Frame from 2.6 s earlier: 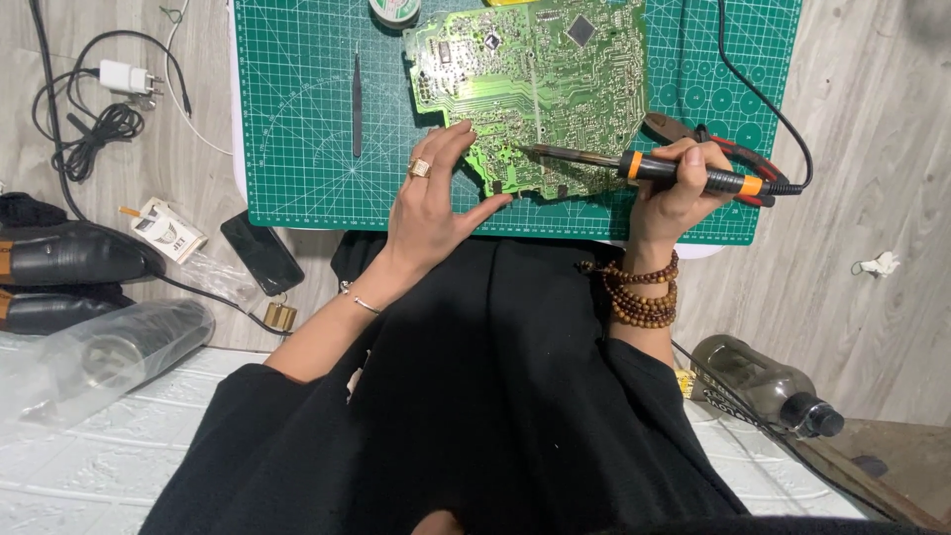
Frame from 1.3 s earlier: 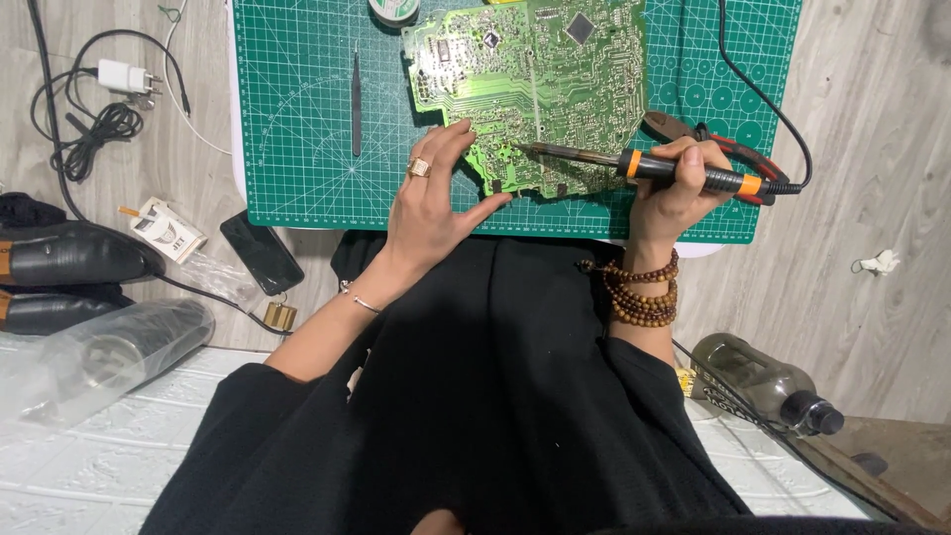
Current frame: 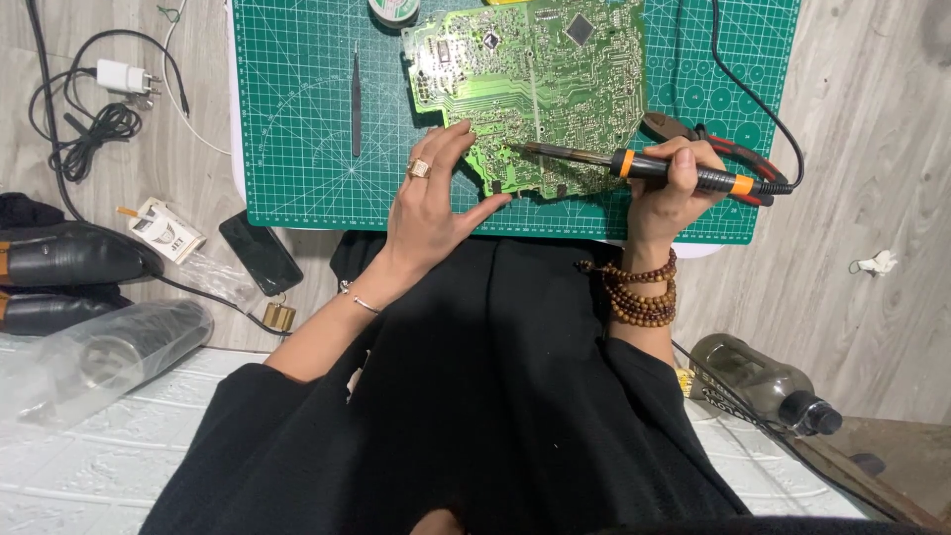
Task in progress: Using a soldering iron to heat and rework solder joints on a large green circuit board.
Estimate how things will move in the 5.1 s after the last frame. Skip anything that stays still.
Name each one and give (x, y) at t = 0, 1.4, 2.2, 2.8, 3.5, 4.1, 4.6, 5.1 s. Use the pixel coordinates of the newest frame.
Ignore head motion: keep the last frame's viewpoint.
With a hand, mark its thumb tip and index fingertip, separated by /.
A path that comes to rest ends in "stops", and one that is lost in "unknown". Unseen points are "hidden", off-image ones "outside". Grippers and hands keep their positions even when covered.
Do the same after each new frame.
black and orange soldering iron: (642, 166) (638, 162) (640, 160) (645, 127) (648, 89) stops
right hand: (689, 148)/(654, 161) (685, 146)/(650, 157) (684, 143)/(649, 154) (691, 96)/(658, 123) (684, 49)/(670, 76) stops

